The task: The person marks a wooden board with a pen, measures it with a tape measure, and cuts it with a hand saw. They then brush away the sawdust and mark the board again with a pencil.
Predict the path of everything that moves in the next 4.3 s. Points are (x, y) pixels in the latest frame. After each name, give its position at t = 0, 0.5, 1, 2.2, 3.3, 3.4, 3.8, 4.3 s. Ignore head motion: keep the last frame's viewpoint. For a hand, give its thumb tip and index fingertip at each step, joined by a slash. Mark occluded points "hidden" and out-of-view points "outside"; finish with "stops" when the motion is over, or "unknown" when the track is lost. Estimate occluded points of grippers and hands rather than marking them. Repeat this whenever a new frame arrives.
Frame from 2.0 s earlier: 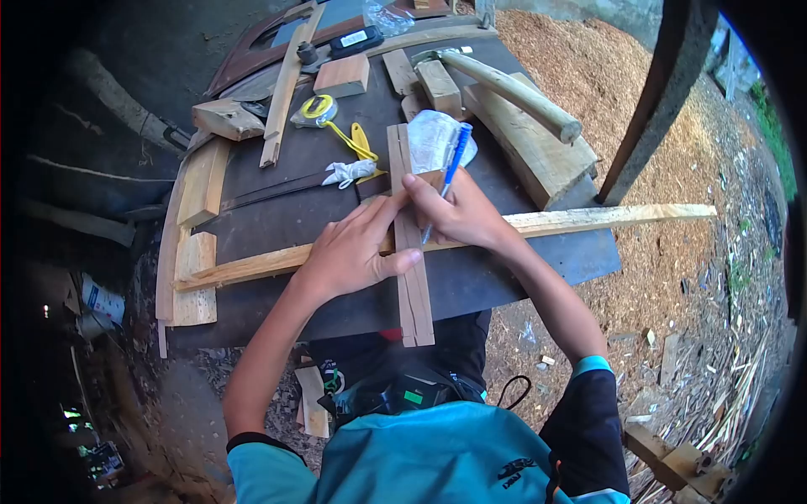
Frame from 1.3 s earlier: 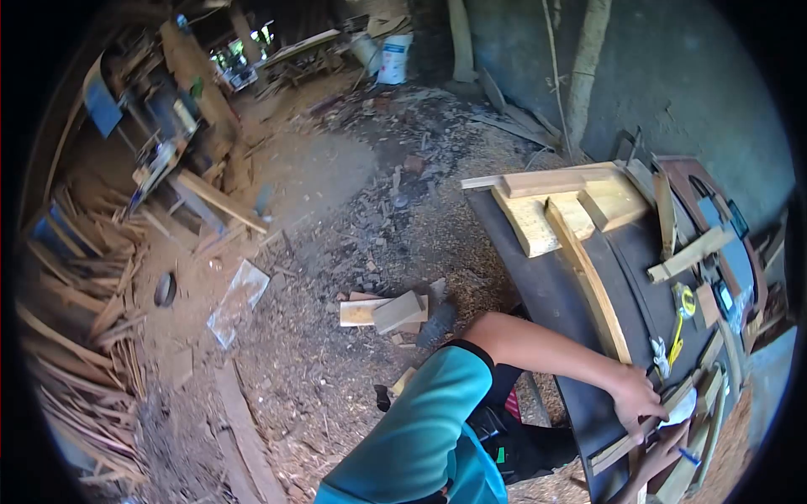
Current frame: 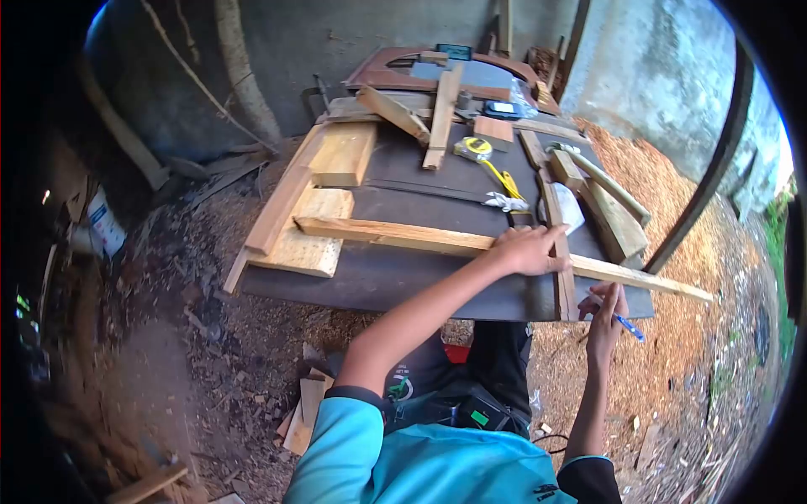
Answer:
long pale wooden board: (523, 252) (523, 252) (523, 252) (523, 252) (549, 252) (527, 238) (489, 236) (497, 244)
short brown wooden slat: (559, 246) (501, 137) (453, 113) (488, 113) stops
blue pen: (619, 319) (589, 265) (541, 209) (529, 195) (533, 210) stops
yellow tape measure: (474, 149) (474, 149) (474, 149) (522, 140) (521, 147) stops
saw blade with cloth-wrapped handle: (435, 192) (435, 192) (435, 192) (435, 192) hidden hidden (472, 173) (527, 187)
left hand: (569, 268)/(560, 224) (501, 131)/(486, 110) (459, 106)/(451, 102) (533, 155)/(529, 132) (530, 259)/(519, 239) (522, 253)/(513, 239) (483, 256)/(462, 234) (480, 253)/(463, 233)
right hand: (612, 283)/(594, 292) (583, 251)/(580, 227) (537, 201)/(547, 199) (536, 199)/(544, 208) (587, 241)/(591, 240) (579, 252)/(579, 250) (542, 231)/(550, 239) (551, 238)/(553, 232)

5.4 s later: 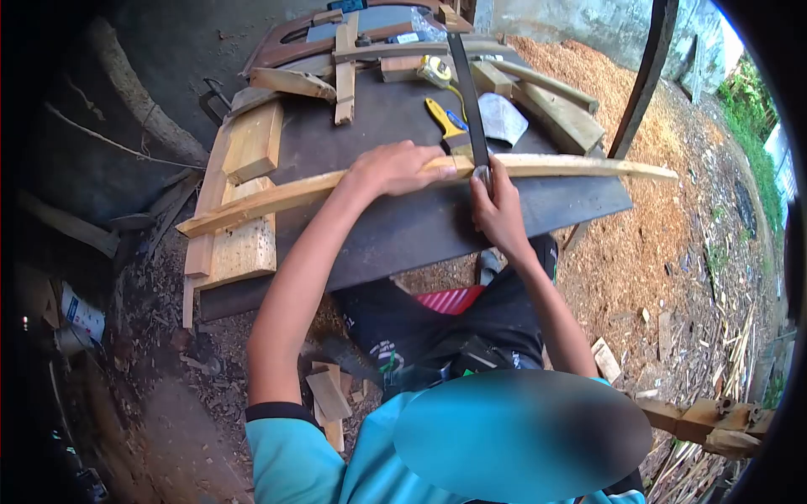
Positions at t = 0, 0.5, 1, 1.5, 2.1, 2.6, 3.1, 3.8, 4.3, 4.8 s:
long pale wooden board: (448, 168) (446, 172) (448, 176) (445, 173) (443, 173) (440, 170) (448, 174) (477, 177) (681, 97) hidden
saw blade with cloth-wrapped handle: (469, 101) (462, 92) (469, 95) (547, 402) (440, 341) (553, 373) (545, 281) (545, 88) hidden hidden
red plastic stool: (448, 301) (448, 301) (448, 301) (445, 338) (474, 355) (572, 386) (678, 380) stops
left hand: (455, 172)/(435, 166) (452, 162)/(430, 172) (445, 173)/(420, 176) (448, 176)/(418, 176) (450, 170)/(421, 169) (450, 171)/(420, 170) (446, 169)/(425, 173) (401, 199)/(374, 192) (220, 348)/(204, 323) (52, 335)/(63, 296)
right hand: (475, 178)/(479, 160) (478, 183)/(495, 146) (465, 194)/(496, 158) (471, 382)/(469, 390) (471, 395)/(476, 394) (558, 410)/(562, 409) (528, 365)/(542, 353) (544, 183)/(537, 183) unknown

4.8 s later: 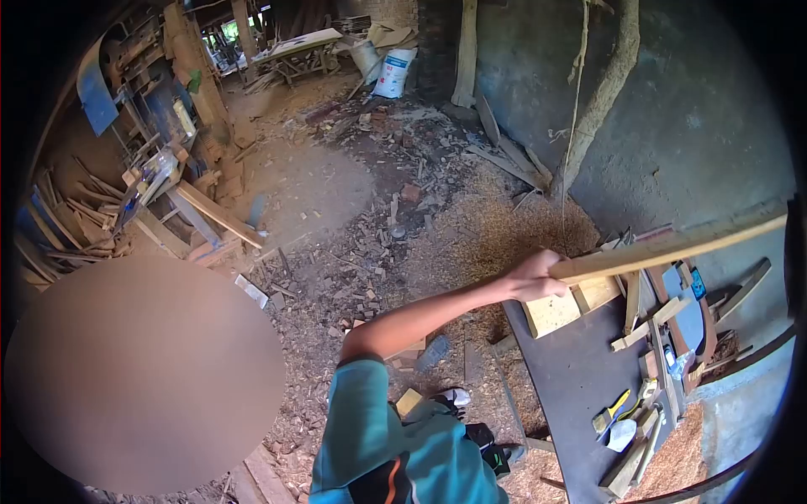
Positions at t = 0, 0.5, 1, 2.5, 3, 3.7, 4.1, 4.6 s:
long pale wooden board: (700, 242) (633, 291) (645, 342) (610, 416) (610, 392) (602, 389) stops
saw blade with cloth-wrapped handle: (743, 419) hidden hidden (756, 330) (756, 401) (635, 487) (626, 412) (636, 390)
long dark weathered plank: (719, 479) hidden hidden (719, 389) (713, 397) stops
left hand: (557, 297)/(563, 286) (540, 306)/(541, 295) (552, 299)/(552, 295) (578, 365)/(580, 358) (587, 357)/(587, 350) (586, 361)/(586, 357) (584, 369)/(588, 364) (599, 383)/(586, 376)

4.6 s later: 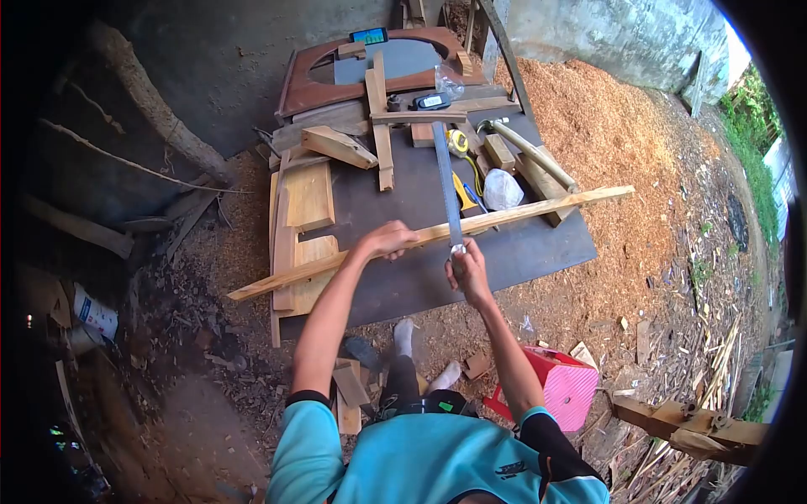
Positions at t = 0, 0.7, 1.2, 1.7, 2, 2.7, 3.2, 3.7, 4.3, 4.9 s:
saw blade with cloth-wrapped handle: (448, 186) (441, 188) (427, 187) (426, 185) (437, 226) (430, 196) (440, 232) (427, 195) (427, 192) (435, 217)
left hand: (420, 236)/(405, 251) (433, 227)/(415, 244) (434, 228)/(423, 232) (433, 229)/(421, 234) (433, 231)/(420, 233) (431, 241)/(417, 235) (410, 238)/(412, 228) (412, 244)/(414, 233) stops
right hand: (458, 250)/(454, 247) (445, 246)/(450, 242) (441, 250)/(446, 245) (439, 253)/(445, 245) (449, 291)/(456, 283) (437, 254)/(445, 250) (451, 293)/(459, 290) (441, 255)/(448, 248) (438, 255)/(446, 245) (445, 275)/(453, 270)

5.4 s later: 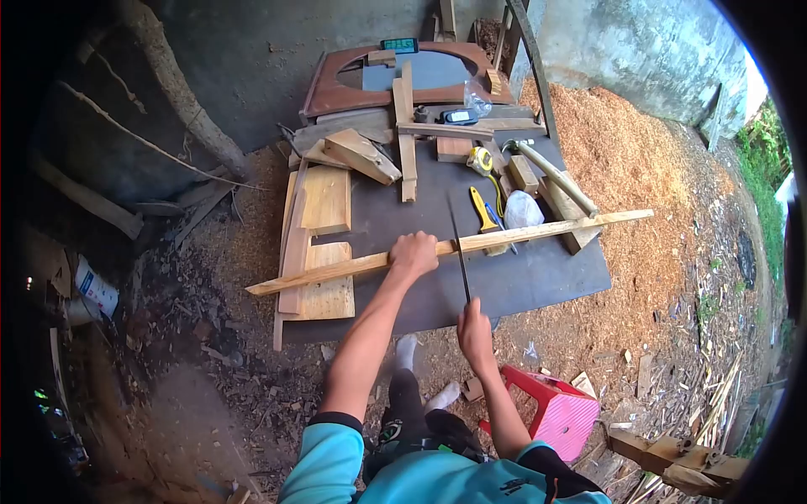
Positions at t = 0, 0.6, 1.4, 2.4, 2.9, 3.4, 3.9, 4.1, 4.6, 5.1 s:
saw blade with cloth-wrapped handle: (459, 249) (459, 253) (448, 212) (454, 227) (453, 221) (461, 257) (450, 209) (461, 251) (455, 235) (452, 224)
right hand: (459, 310)/(470, 299) (462, 315)/(474, 296) (456, 278)/(463, 271) (459, 291)/(468, 270) (461, 288)/(468, 279) (466, 308)/(475, 302) (458, 277)/(468, 264) (462, 316)/(472, 307) (461, 303)/(471, 285) (460, 290)/(467, 283)

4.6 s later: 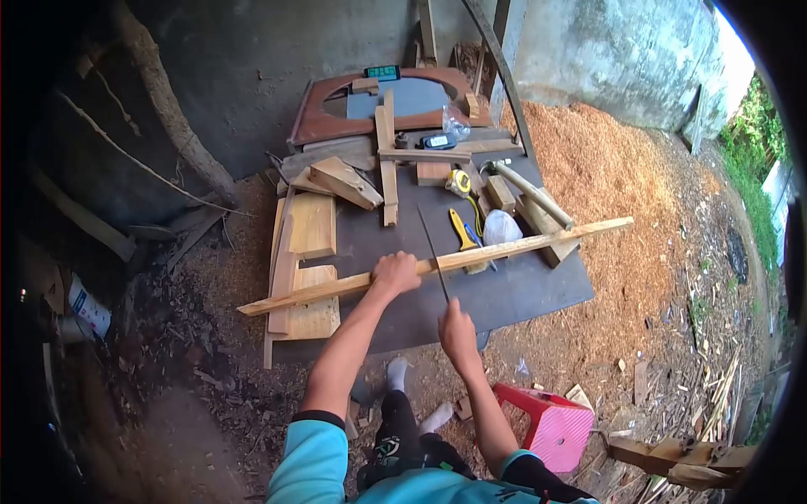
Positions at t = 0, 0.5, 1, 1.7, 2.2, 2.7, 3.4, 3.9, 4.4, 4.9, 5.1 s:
saw blade with cloth-wrapped handle: (434, 255) (430, 244) (444, 291) (441, 281) (426, 232) (437, 262) (429, 242) (450, 279) (452, 300) (433, 222) (433, 221)
right hand: (442, 319)/(451, 301) (441, 307)/(447, 299) (463, 365)/(470, 325) (453, 336)/(454, 300) (443, 300)/(442, 263) (453, 324)/(453, 287) (444, 291)/(444, 258) (469, 348)/(475, 310) (468, 376)/(475, 340) (442, 294)/(451, 258) (439, 296)/(448, 258)

